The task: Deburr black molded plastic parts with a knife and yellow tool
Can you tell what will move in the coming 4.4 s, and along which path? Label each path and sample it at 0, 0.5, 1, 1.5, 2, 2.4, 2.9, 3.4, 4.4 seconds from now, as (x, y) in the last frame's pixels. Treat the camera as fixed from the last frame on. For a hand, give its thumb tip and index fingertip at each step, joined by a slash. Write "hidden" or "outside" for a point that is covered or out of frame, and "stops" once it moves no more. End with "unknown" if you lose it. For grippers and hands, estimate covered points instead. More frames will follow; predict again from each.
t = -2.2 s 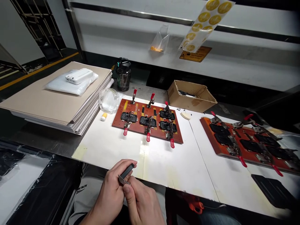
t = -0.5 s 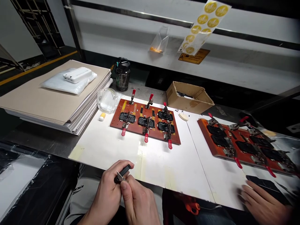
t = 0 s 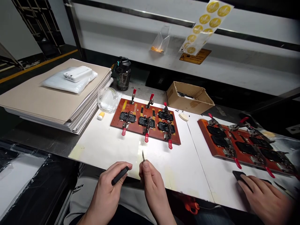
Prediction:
black molded plastic part: (120, 176) (118, 168) (123, 177) (124, 173) (123, 174) (123, 174) (121, 175) (124, 178) (114, 149)
slim utility knife: (143, 159) (141, 171) (146, 164) (121, 182) (120, 182) (119, 182) (126, 177) (142, 173) (159, 152)
left hand: (127, 171)/(132, 166) (118, 161)/(119, 154) (131, 176)/(138, 169) (123, 180)/(134, 163) (122, 180)/(134, 163) (124, 179)/(134, 165) (122, 175)/(132, 164) (129, 176)/(137, 162) (99, 149)/(113, 137)
right hand: (141, 164)/(140, 175) (132, 166)/(133, 161) (141, 167)/(137, 161) (122, 186)/(116, 183) (121, 186)/(115, 181) (121, 187)/(115, 181) (126, 180)/(125, 190) (131, 170)/(130, 167) (160, 157)/(163, 150)

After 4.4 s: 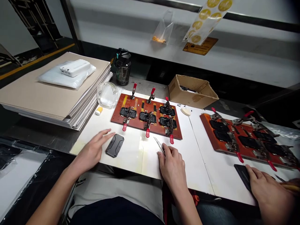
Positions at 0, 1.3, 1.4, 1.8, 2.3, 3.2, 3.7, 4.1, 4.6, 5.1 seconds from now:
slim utility knife: (161, 147) (167, 156) stops
small yellow and white tool: (99, 111) (133, 144) (129, 140) (123, 137) (126, 136) (122, 137) (122, 150) (127, 142) (127, 149) (126, 147)
left hand: (100, 145)/(114, 133) (123, 158)/(125, 132) (123, 158)/(124, 135) (122, 157)/(124, 134) (124, 160)/(123, 134) (123, 156)/(123, 133) (123, 157)/(123, 135) stops
right hand: (162, 152)/(165, 145) (130, 149)/(131, 146) (129, 145)/(127, 141) (126, 143)/(125, 141) (127, 139)/(127, 138) (128, 144)/(125, 140) (133, 157)/(127, 157) (127, 149)/(126, 144) (129, 157)/(125, 154) (129, 153)/(124, 147)

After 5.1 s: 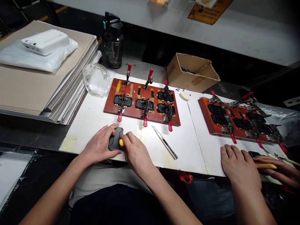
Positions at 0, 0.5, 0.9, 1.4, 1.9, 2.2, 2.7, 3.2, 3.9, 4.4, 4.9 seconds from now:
black molded plastic part: (115, 139) (115, 139) (116, 145) (116, 144) (116, 145) (116, 145) (117, 145) (117, 145) (117, 144) (117, 146) (117, 140)
small yellow and white tool: (121, 142) (120, 148) (122, 144) (131, 131) (126, 149) (124, 151) (123, 152) (127, 157) (126, 156) (130, 156) (135, 158)
left hand: (119, 149)/(120, 127) (119, 149)/(118, 133) (119, 157)/(122, 133) (118, 156)/(121, 132) (118, 155)/(121, 134) (118, 156)/(121, 138) (118, 156)/(120, 140) (118, 155)/(121, 137) (116, 154)/(122, 132) (118, 156)/(120, 140) (130, 163)/(137, 154)
right hand: (126, 145)/(120, 139) (126, 148)/(122, 148) (123, 146)/(125, 145) (130, 134)/(130, 134) (125, 150)/(125, 149) (125, 152)/(124, 150) (124, 151)/(121, 149) (125, 158)/(124, 153) (123, 157)/(124, 157) (125, 158)/(127, 159) (129, 159)/(130, 153)

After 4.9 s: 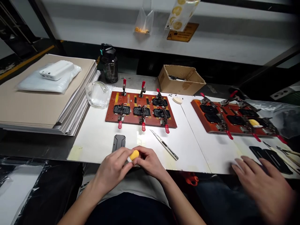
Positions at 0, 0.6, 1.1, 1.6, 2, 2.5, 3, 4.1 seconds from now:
black molded plastic part: (119, 144) (119, 144) (120, 146) (113, 149) (143, 209) (141, 213) (116, 178) (108, 179)
small yellow and white tool: (134, 156) (96, 111) stops
orange-red air blow gun: (191, 180) (191, 180) (193, 176) (211, 187) (228, 196) (247, 215) (235, 219) (207, 212)
left hand: (132, 163)/(137, 154) (99, 113)/(91, 110) (128, 141)/(119, 132) (121, 141)/(117, 137) (135, 206)/(155, 202) outside/(156, 210) (121, 180)/(115, 172) (116, 180)/(118, 163)
right hand: (130, 160)/(131, 155) (157, 184)/(154, 193) (186, 175)/(182, 173) unknown

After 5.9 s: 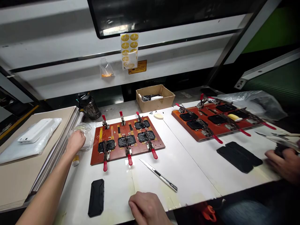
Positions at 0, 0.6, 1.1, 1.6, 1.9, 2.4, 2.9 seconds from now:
small clear plastic bag: hidden (87, 196) (72, 207) (58, 205) (52, 210) (83, 213) (92, 201)
left hand: (90, 131)/(86, 135) (87, 188)/(82, 202) outside/(68, 218) (72, 205)/(75, 204) (68, 204)/(70, 213) (78, 190)/(77, 205) (90, 218)/outside
right hand: (132, 202)/(130, 206) (95, 184)/(94, 185) (85, 203)/(83, 201) (89, 212)/(94, 183) (96, 197)/(98, 202) (95, 210)/(95, 209) (102, 212)/(102, 197)

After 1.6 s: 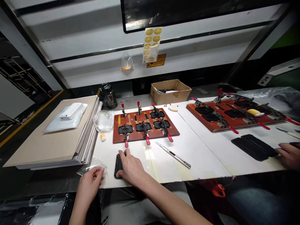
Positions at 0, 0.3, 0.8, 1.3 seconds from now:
black molded plastic part: (119, 166) (126, 167) (121, 166) (121, 165)
small clear plastic bag: (93, 167) (91, 169) (115, 174) (123, 164)
left hand: (104, 168)/(104, 170) (102, 167)/(102, 174) (109, 157)/(109, 168) (125, 173)/(126, 181)
right hand: (118, 175)/(120, 155) (126, 162)/(128, 166) (127, 169)/(126, 170) (131, 174)/(130, 164)

